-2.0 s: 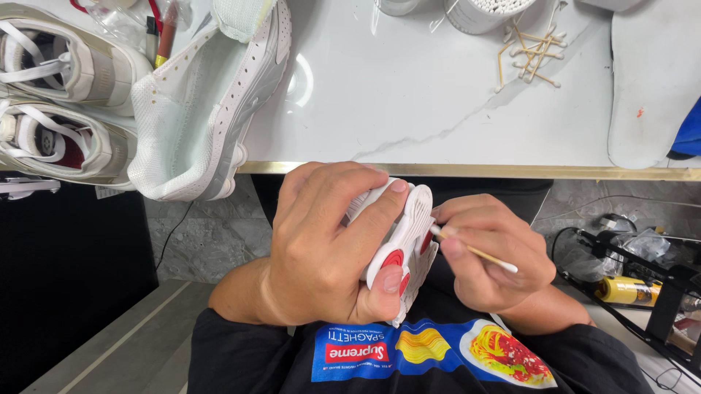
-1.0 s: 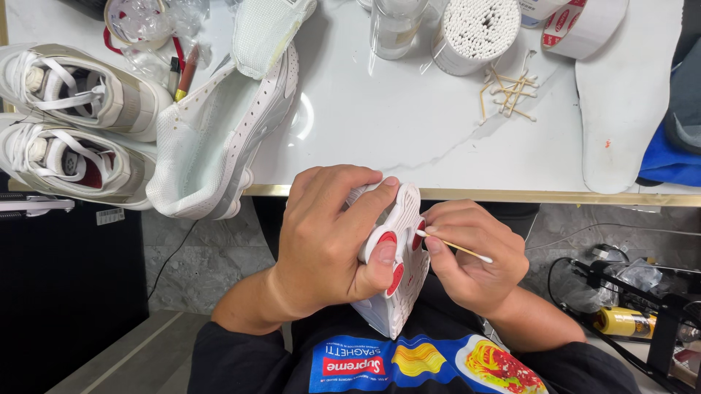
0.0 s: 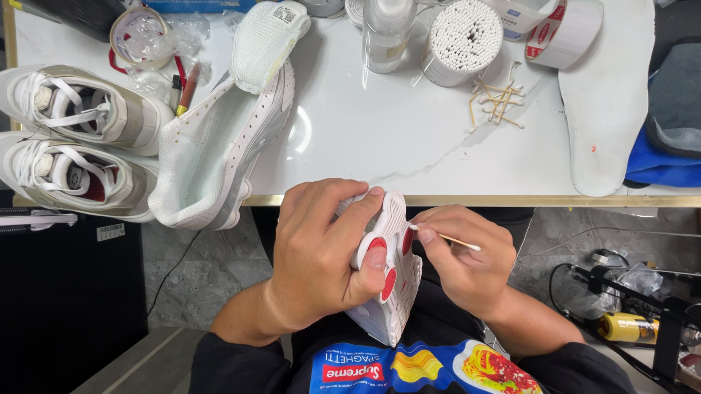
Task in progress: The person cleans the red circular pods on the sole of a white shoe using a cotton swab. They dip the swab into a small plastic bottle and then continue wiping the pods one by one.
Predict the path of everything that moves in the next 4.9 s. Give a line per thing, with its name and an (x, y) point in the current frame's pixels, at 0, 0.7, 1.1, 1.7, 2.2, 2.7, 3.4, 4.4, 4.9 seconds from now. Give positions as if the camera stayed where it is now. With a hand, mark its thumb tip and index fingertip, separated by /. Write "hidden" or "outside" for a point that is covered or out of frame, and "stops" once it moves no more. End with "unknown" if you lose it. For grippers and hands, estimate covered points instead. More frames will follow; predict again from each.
white and silver sneaker with red sole pods: (390, 268) (387, 266) (387, 259) (388, 256) (384, 249) (384, 245) (386, 254) (389, 260) (389, 264)
wooden cotton swab: (445, 238) (444, 235) (448, 264) (453, 256) (438, 250) (436, 258) (420, 260) (442, 241) (448, 238)
left hand: (383, 247)/(375, 194) (384, 243)/(376, 190) (384, 266)/(376, 201) (382, 272)/(374, 207) (372, 237)/(370, 187) (368, 224)/(372, 178) (374, 223)/(377, 178) (376, 232)/(377, 181) (375, 234)/(376, 185)
right hand: (419, 229)/(420, 228) (421, 226)/(420, 227) (420, 244)/(426, 243) (424, 242)/(427, 242) (411, 234)/(417, 232) (408, 246)/(413, 241) (407, 249)/(411, 245) (419, 229)/(424, 229) (424, 225)/(427, 228)

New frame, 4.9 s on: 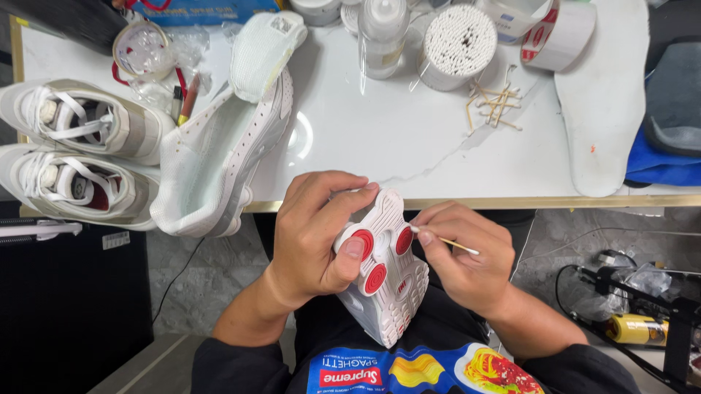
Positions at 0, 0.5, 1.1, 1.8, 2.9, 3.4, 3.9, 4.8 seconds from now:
white and silver sneaker with red sole pods: (383, 268) (379, 259) (378, 249) (377, 245) (382, 245) (381, 256) (379, 260) (387, 261)
wooden cotton swab: (445, 241) (444, 252) (432, 266) (417, 267) (413, 255) (414, 249) (413, 249) (440, 240)
left hand: (368, 239)/(370, 189) (358, 245)/(363, 193) (358, 237)/(364, 188) (347, 235)/(365, 190) (358, 230)/(364, 182) (371, 227)/(373, 179) (369, 231)/(370, 184) (378, 232)/(380, 183)
right hand: (420, 229)/(423, 231) (420, 239)/(423, 240) (408, 258)/(410, 251) (402, 260)/(406, 254) (418, 261)/(419, 251) (425, 263)/(421, 244) (420, 261)/(415, 244) (434, 237)/(434, 230)

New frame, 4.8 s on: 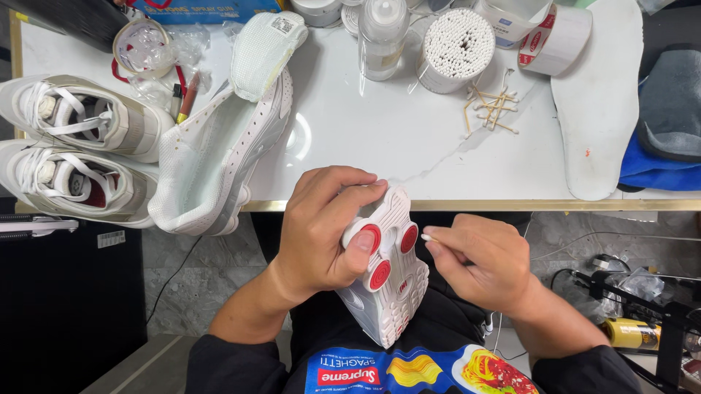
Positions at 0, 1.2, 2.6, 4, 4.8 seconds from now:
white and silver sneaker with red sole pods: (383, 264) (366, 259) (361, 262) (364, 258) (380, 245)
wooden cotton swab: (437, 243) (408, 260) (401, 232) (404, 237) (420, 245)
left hand: (375, 235)/(377, 185) (325, 174)/(382, 166) (360, 177)/(376, 161) (372, 192)/(379, 171) (342, 195)/(381, 171)
right hand: (431, 240)/(431, 233) (421, 259)/(414, 247) (399, 231)/(400, 230) (410, 237)/(407, 231) (415, 236)/(422, 234)

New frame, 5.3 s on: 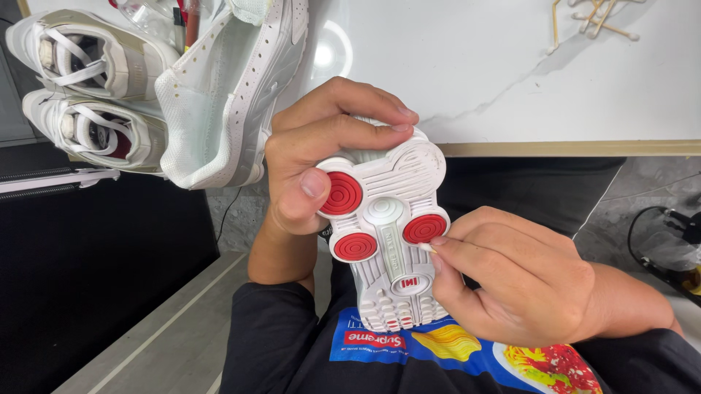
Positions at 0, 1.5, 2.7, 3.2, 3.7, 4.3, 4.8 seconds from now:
white and silver sneaker with red sole pods: (392, 236) (386, 274) (387, 273) (384, 268) (381, 243) (393, 242) (401, 237)
wooden cotton swab: (436, 251) (433, 229) (450, 227) (441, 227) (480, 186) (440, 219) (466, 223)
left hand: (321, 173)/(402, 135) (368, 176)/(403, 129) (367, 170)/(405, 124) (365, 163)/(399, 121) (318, 153)/(379, 100) (329, 147)/(400, 113) (340, 134)/(415, 106)
right hand: (439, 241)/(445, 234) (444, 234)/(438, 226) (462, 236)/(464, 230) (452, 237)/(446, 225) (469, 188)/(471, 183) (449, 204)/(450, 205) (441, 199)/(448, 200)

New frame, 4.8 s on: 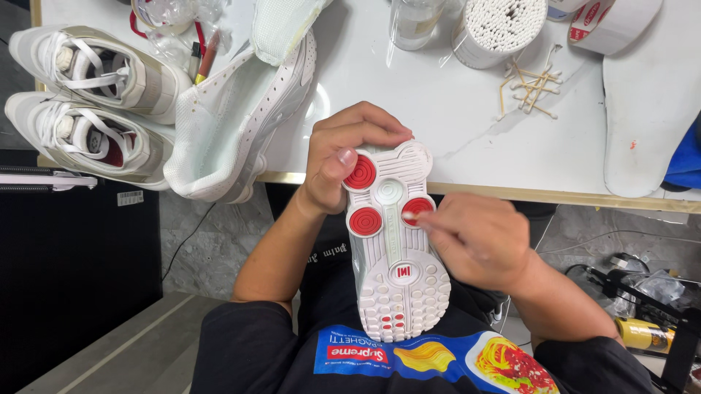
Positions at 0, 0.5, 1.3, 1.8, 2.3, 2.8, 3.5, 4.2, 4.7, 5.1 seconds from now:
white and silver sneaker with red sole pods: (394, 241) (401, 239) (429, 203) (422, 200) (429, 184) (429, 179) (427, 185) (429, 180) (437, 151) (448, 128)
wooden cotton swab: (445, 235) (455, 224) (488, 187) (498, 147) (504, 139) (500, 142) (498, 141) (500, 138) (509, 126) (501, 129)
left hand: (354, 148)/(407, 137) (357, 140)/(409, 129) (404, 83)/(456, 82) (407, 82)/(472, 64) (413, 71)/(468, 57) (411, 66)/(462, 58) (409, 74)/(460, 61) (408, 66)/(459, 57) (418, 50)/(467, 46) (446, 17)/(493, 25)
right hand: (424, 216)/(430, 215) (436, 213)/(436, 208) (475, 174)/(480, 170) (483, 153)/(489, 145) (488, 144)/(493, 138) (487, 145)/(489, 137) (482, 146)/(489, 141) (484, 140)/(491, 137) (488, 130)/(497, 126) (484, 130)/(488, 122)

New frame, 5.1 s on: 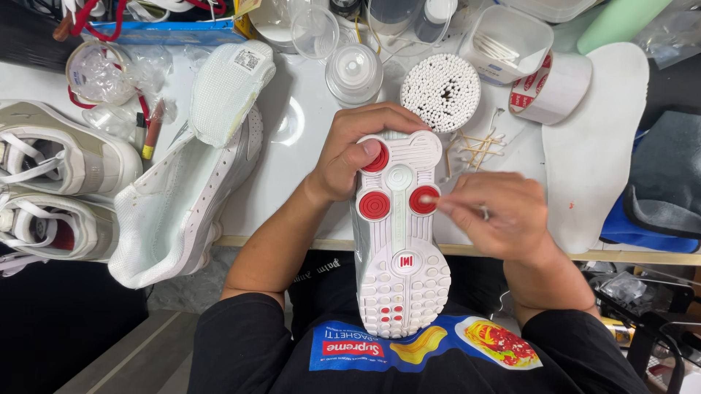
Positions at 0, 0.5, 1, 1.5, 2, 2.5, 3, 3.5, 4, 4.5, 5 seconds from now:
white and silver sneaker with red sole pods: (400, 233) (402, 217) (404, 205) (402, 210) (403, 213) (400, 241) (393, 261) (393, 271) (396, 253) (401, 226) (401, 215)
wooden cotton swab: (456, 205) (459, 198) (459, 195) (458, 192) (449, 194) (456, 208) (447, 212) (448, 222) (440, 223) (456, 200) (454, 198)
left hand: (384, 141)/(435, 123) (383, 129)/(430, 115) (394, 115)/(443, 102) (378, 130)/(420, 118) (381, 132)/(425, 122) (374, 149)/(415, 132) (366, 162)/(407, 148) (370, 171)/(412, 153) (378, 161)/(417, 148) (377, 138)/(421, 130) (374, 130)/(423, 122)
right hand: (441, 205)/(443, 200) (443, 195)/(454, 190) (449, 191)/(458, 191) (449, 192)/(458, 193) (432, 189)/(442, 185) (430, 196)/(438, 195) (426, 211)/(433, 208) (427, 217)/(436, 213) (430, 214)/(438, 213) (447, 200)/(456, 199) (449, 198)/(459, 198)

